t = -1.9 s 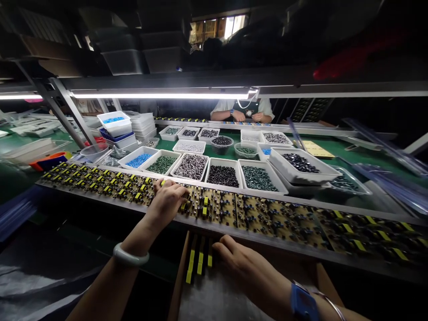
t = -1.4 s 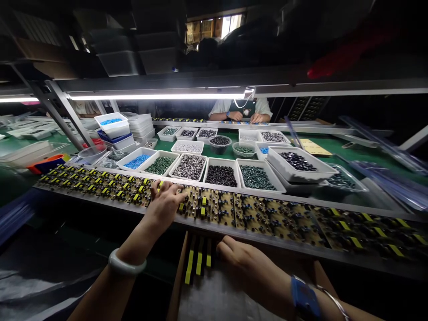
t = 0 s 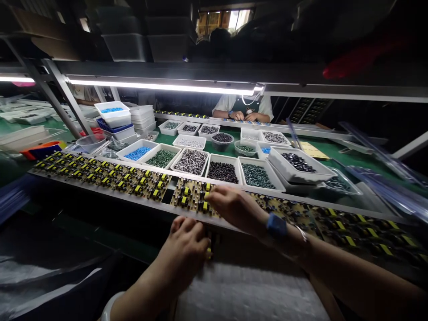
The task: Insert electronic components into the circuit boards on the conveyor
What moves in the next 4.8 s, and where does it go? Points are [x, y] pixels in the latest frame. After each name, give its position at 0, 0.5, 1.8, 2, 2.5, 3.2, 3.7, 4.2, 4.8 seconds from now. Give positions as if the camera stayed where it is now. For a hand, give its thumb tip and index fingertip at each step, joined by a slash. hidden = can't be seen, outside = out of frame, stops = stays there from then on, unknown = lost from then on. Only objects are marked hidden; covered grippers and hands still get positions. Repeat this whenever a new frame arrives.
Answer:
yellow-topped transformer: hidden hidden hidden hidden hidden [236, 222] [256, 195] [250, 194] [247, 192]
left hand: [209, 245]/[208, 241] [214, 253]/[213, 258] [185, 181]/[190, 177] [186, 183]/[192, 181] [187, 182]/[193, 182] [186, 181]/[194, 184] [219, 215]/[232, 216] [196, 262]/[202, 266] [206, 239]/[218, 235]
right hand: [212, 203]/[212, 207] [229, 244]/[221, 249] [232, 193]/[229, 196] [220, 232]/[220, 236] [220, 248]/[214, 253] [245, 227]/[234, 222] [258, 200]/[253, 195] [255, 199]/[251, 195] [255, 198]/[241, 196]

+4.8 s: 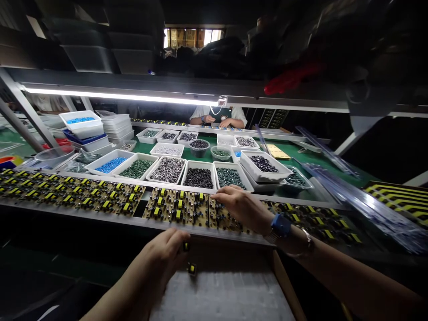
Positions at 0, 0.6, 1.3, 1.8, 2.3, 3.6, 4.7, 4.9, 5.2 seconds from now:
yellow-topped transformer: [186, 246] [201, 197] stops
yellow-topped transformer: [192, 268] [202, 258] [215, 246] [233, 225] [235, 214] [224, 210] stops
left hand: [177, 249]/[189, 243] [199, 210]/[203, 207] [200, 209]/[204, 206] [185, 243]/[184, 246] [183, 252]/[193, 254] [200, 218]/[204, 218] [193, 224]/[204, 219] [190, 220]/[200, 209] [173, 269]/[170, 268]
right hand: [224, 200]/[212, 200] [192, 295]/[197, 275] [218, 256]/[209, 239] [232, 229]/[229, 220] [236, 217]/[229, 211] [224, 213]/[219, 207] [210, 260]/[207, 253] [215, 244]/[207, 240] [204, 224]/[201, 216]

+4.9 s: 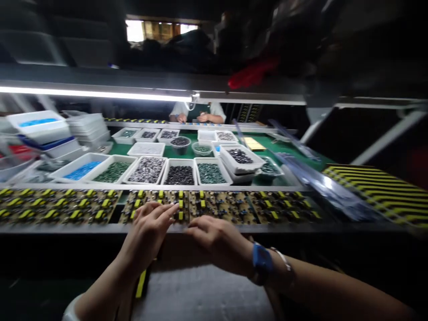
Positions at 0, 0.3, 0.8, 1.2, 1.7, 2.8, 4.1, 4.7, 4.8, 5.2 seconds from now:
yellow-topped transformer: hidden [177, 215] [176, 213] [176, 213] [175, 213] [273, 260] [296, 311] [299, 289] [280, 263] [175, 217]
left hand: [167, 219]/[176, 206] [151, 270]/[149, 269] [143, 288]/[145, 292] [141, 287]/[148, 288] [152, 262]/[160, 244] [152, 246]/[167, 225] [155, 242]/[167, 221] [155, 250]/[166, 230] [154, 260]/[163, 244] [138, 295]/[149, 283]
right hand: [192, 238]/[184, 235] [181, 220]/[178, 213] [179, 216]/[179, 213] [178, 215]/[177, 213] [178, 217]/[177, 213] [271, 260]/[266, 251] [303, 320]/[292, 305] [302, 299]/[292, 276] [283, 275]/[278, 256] [182, 222]/[176, 216]

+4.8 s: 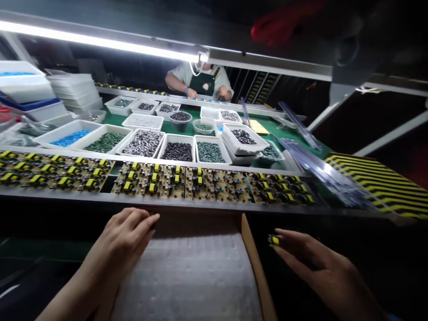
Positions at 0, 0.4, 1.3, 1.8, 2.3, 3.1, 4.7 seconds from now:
yellow-topped transformer: [274, 240] [176, 190] stops
yellow-topped transformer: hidden hidden hidden [142, 221] [202, 195] [201, 193] hidden
left hand: [150, 228]/[158, 215] [133, 256]/[144, 247] [127, 262]/[140, 248] [132, 227]/[141, 214] [199, 196]/[203, 196] [201, 193]/[203, 193] unknown
right hand: [275, 250]/[273, 234] [180, 195]/[173, 189] [173, 192]/[170, 189] [155, 228]/[151, 232] [225, 195]/[222, 188] [225, 197]/[220, 190] [192, 203]/[189, 197]

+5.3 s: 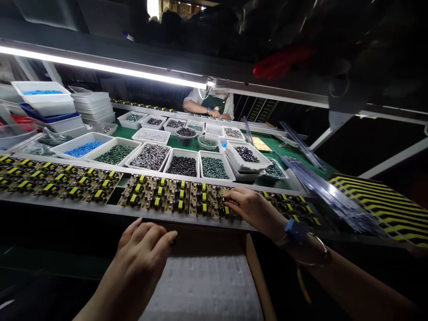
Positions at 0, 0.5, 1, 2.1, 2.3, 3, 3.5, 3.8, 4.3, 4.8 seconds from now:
yellow-topped transformer: [173, 242] [176, 207] [179, 175] [225, 189] stops
yellow-topped transformer: hidden hidden hidden [232, 249] [244, 223] [245, 191] stops
left hand: [160, 242]/[178, 232] [197, 194]/[210, 190] [179, 179]/[184, 164] [219, 188]/[224, 192] [220, 187]/[224, 195] [216, 203]/[234, 201] [221, 200]/[231, 192] [194, 200]/[215, 188] [124, 249]/[129, 228] [132, 265]/[136, 246]

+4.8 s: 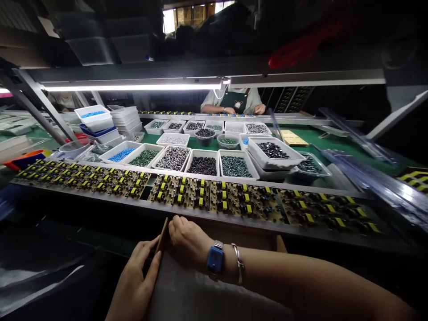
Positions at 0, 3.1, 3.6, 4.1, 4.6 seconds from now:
yellow-topped transformer: hidden [226, 241] [281, 228] [276, 200] [274, 201]
right hand: [172, 237]/[171, 234] [224, 266]/[222, 234] [286, 237]/[282, 221] [281, 204]/[269, 196] [279, 204]/[270, 198]

